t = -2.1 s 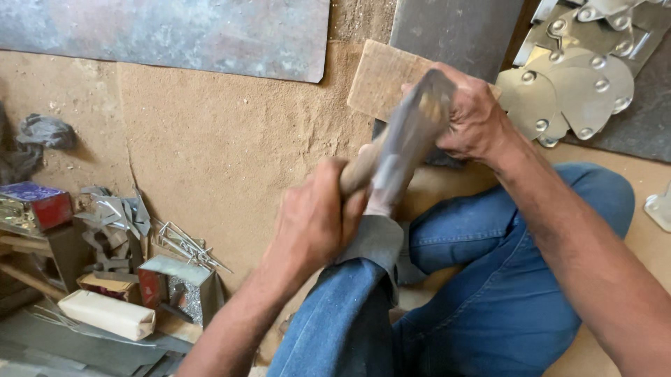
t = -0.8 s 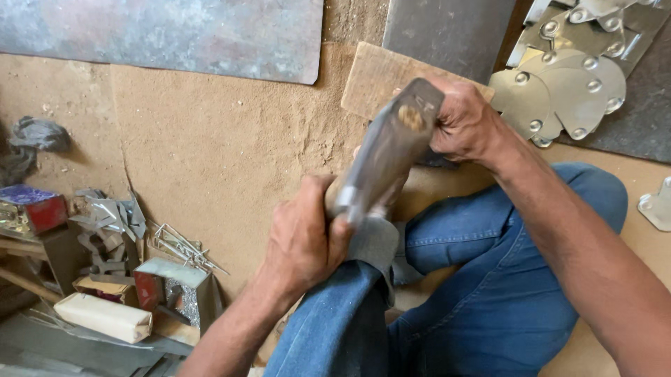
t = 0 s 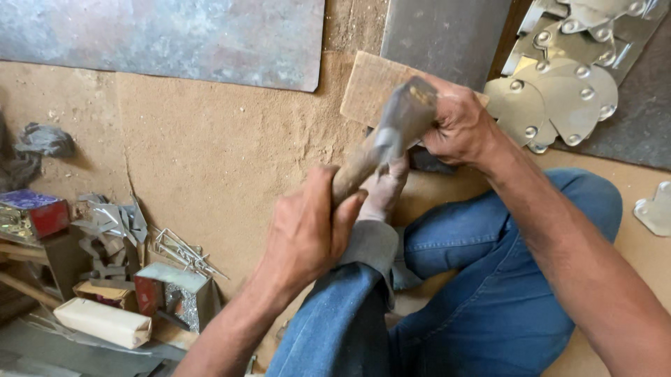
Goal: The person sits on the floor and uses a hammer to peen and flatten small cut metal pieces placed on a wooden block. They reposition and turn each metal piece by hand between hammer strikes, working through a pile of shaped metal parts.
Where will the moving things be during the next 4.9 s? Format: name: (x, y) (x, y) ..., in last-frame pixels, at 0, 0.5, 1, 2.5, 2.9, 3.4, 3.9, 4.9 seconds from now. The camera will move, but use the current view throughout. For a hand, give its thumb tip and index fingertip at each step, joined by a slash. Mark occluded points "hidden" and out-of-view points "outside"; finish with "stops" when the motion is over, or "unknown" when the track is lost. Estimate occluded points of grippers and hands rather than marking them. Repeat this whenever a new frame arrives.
hammer with wooden handle: (375, 150) (374, 143) (383, 147) (321, 209) (321, 184) (365, 209) (356, 262) (299, 185)
steel punch: hidden hidden hidden (439, 129) (449, 130) (440, 140) (433, 148) outside
small dimpled metal plate: hidden (408, 139) hidden (409, 134) (408, 133) (408, 133) (408, 133) outside
left hand: (353, 201)/(336, 175) (360, 196)/(338, 180) (359, 198)/(342, 171) (340, 137)/(333, 113) (333, 209)/(318, 196) (334, 240)/(324, 214) (334, 250)/(337, 228) (332, 194)/(330, 192)
right hand: (409, 123)/(397, 111) (411, 120)/(397, 115) (405, 121)/(401, 109) (430, 119)/(443, 118) (433, 134)/(431, 122) (406, 146)/(397, 131) (434, 158)/(425, 136) (670, 202)/outside

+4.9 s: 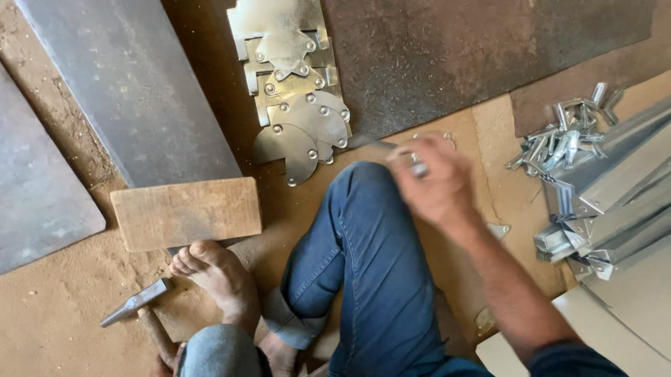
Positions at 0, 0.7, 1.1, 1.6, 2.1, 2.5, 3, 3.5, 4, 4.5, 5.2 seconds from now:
hammer with wooden handle: (150, 319) (161, 324) (169, 323) (171, 321) (122, 368) (122, 368) (122, 368) (122, 368) (159, 322) (149, 312) (138, 275)
steel punch: (418, 167) (414, 143) (376, 135) (327, 125) (263, 239) (258, 194) (282, 190) (185, 191) (179, 205) (191, 208) hidden
small dimpled metal plate: (372, 145) (376, 165) (379, 177) stops
round metal plate with V-notch: (286, 150) (286, 150) (272, 149) (292, 153) (147, 268) (108, 261) (112, 243) (92, 250) (54, 260) stops
wooden block: (187, 214) (187, 214) (187, 214) (187, 214) (187, 214) (187, 180) (183, 187) (93, 194) stops
left hand: (197, 299)/(198, 296) (193, 347)/(192, 345) (206, 356)/(193, 345) (199, 356)/(191, 350) (171, 278)/(179, 258) (133, 253)/(133, 247) (158, 232)/(155, 229) (160, 230)/(155, 228) (197, 326)/(160, 320) (165, 374)/(143, 353) (169, 337)/(142, 319)
right hand: (393, 162)/(397, 156) (389, 143)/(394, 127) (284, 136)/(279, 121) (312, 142)/(315, 136) (228, 240)/(232, 229) (235, 219)/(229, 166) (251, 196)/(258, 169) (185, 199)/(170, 202) (179, 206)/(172, 204) (198, 214)/(184, 209) (203, 207)/(158, 203)

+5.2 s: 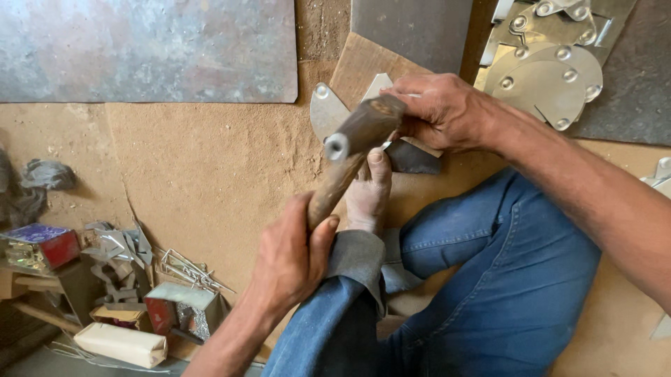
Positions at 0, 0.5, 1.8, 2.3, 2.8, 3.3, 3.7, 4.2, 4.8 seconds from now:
hammer with wooden handle: (344, 162) (348, 169) (351, 148) (352, 144) (353, 144) (347, 152) (343, 133) (349, 132) (309, 159)
left hand: (329, 225)/(315, 198) (326, 220)/(312, 199) (326, 207)/(312, 187) (326, 206)/(312, 187) (327, 203)/(309, 183) (326, 203)/(315, 182) (328, 200)/(312, 178) (328, 200)/(311, 179) (310, 225)/(300, 203)
right hand: (401, 127)/(374, 103) (394, 125)/(371, 110) (391, 119)/(369, 107) (387, 112)/(363, 103) (386, 109)/(370, 101) (385, 102)/(371, 93) (391, 100)/(379, 91) (399, 94)/(382, 82) (385, 102)/(376, 101)

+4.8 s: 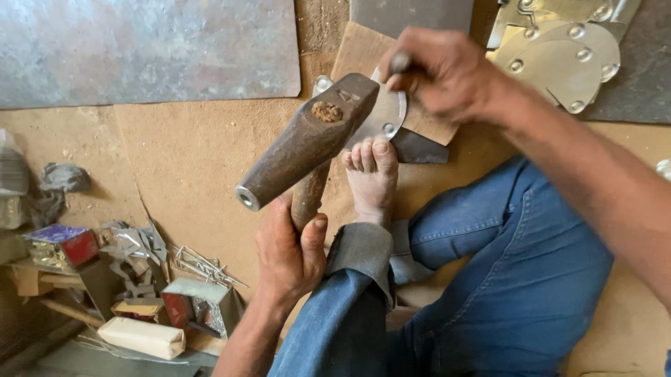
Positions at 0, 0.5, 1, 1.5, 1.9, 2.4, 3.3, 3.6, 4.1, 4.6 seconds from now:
hammer with wooden handle: (312, 152) (266, 245) (350, 142) (342, 138) (331, 144) (338, 150) (348, 143) (329, 151) (339, 146) (338, 139)
steel punch: (399, 65) (393, 107) (392, 120) (387, 107) (386, 103) (390, 98) (390, 91) (386, 86) (388, 82) (396, 65)
left hand: (317, 217)/(306, 196) (318, 240)/(307, 219) (325, 214)/(312, 196) (323, 205)/(310, 190) (322, 203)/(306, 181) (325, 204)/(307, 185) (325, 198)/(311, 175) (320, 200)/(308, 180) (323, 193)/(307, 171) (322, 194)/(306, 176)
right hand: (389, 90)/(380, 89) (392, 124)/(379, 103) (389, 126)/(369, 97) (384, 123)/(364, 98) (384, 118)/(368, 97) (384, 113)/(362, 85) (374, 106)/(365, 86) (369, 102)/(361, 80) (369, 99)/(365, 79) (371, 89)/(363, 70)

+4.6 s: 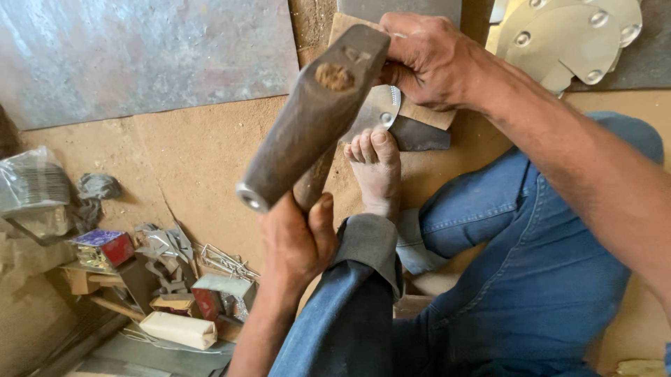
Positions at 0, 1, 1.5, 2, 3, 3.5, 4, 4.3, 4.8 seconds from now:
hammer with wooden handle: (315, 131) (291, 205) (291, 205) (291, 205) (319, 161) (289, 173) (303, 151) (305, 157) (314, 136)
steel punch: (387, 49) (402, 1) (426, 28) (386, 95) (389, 103) (391, 106) (385, 102) (385, 98) hidden
round metal plate with V-notch: (379, 108) (346, 95) (362, 89) (357, 90) (321, 76) stops
left hand: (323, 187)/(307, 169) (308, 88)/(298, 65) (357, 127)/(340, 111) (345, 130)/(321, 115) (336, 214)/(322, 189) (335, 206)/(323, 186) (336, 197)/(319, 179) (333, 197)/(322, 178) (336, 195)/(321, 174)
right hand: (365, 76)/(354, 58) (374, 17)/(385, 19) (395, 45)/(404, 40) (379, 99)/(376, 90) (393, 118)/(374, 101) (396, 112)/(372, 99) (385, 113)/(359, 87) (387, 108)/(351, 84) (380, 108)/(352, 69)

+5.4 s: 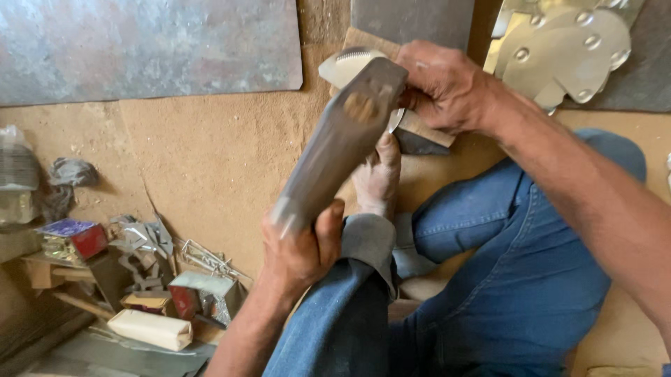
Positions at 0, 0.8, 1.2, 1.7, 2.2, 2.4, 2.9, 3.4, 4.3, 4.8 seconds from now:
hammer with wooden handle: (335, 152) (339, 139) (351, 123) (326, 168) (305, 190) (348, 113) (304, 226) (344, 147) (314, 165) (305, 180)
left hand: (339, 186)/(323, 170) (340, 186)/(326, 170) (347, 179)/(328, 159) (344, 181)/(333, 161) (350, 173)/(329, 147) (344, 179)/(328, 158) (333, 208)/(319, 185) (337, 201)/(324, 182) (329, 197)/(314, 176) (335, 193)/(319, 170)
right hand: (391, 99)/(364, 77) (396, 87)/(375, 83) (398, 83)/(381, 83) (401, 77)/(388, 84) (410, 78)/(392, 81) (401, 76)/(393, 81) (391, 117)/(382, 109) (392, 120)/(375, 95) (386, 114)/(375, 87) (382, 108)/(376, 87)

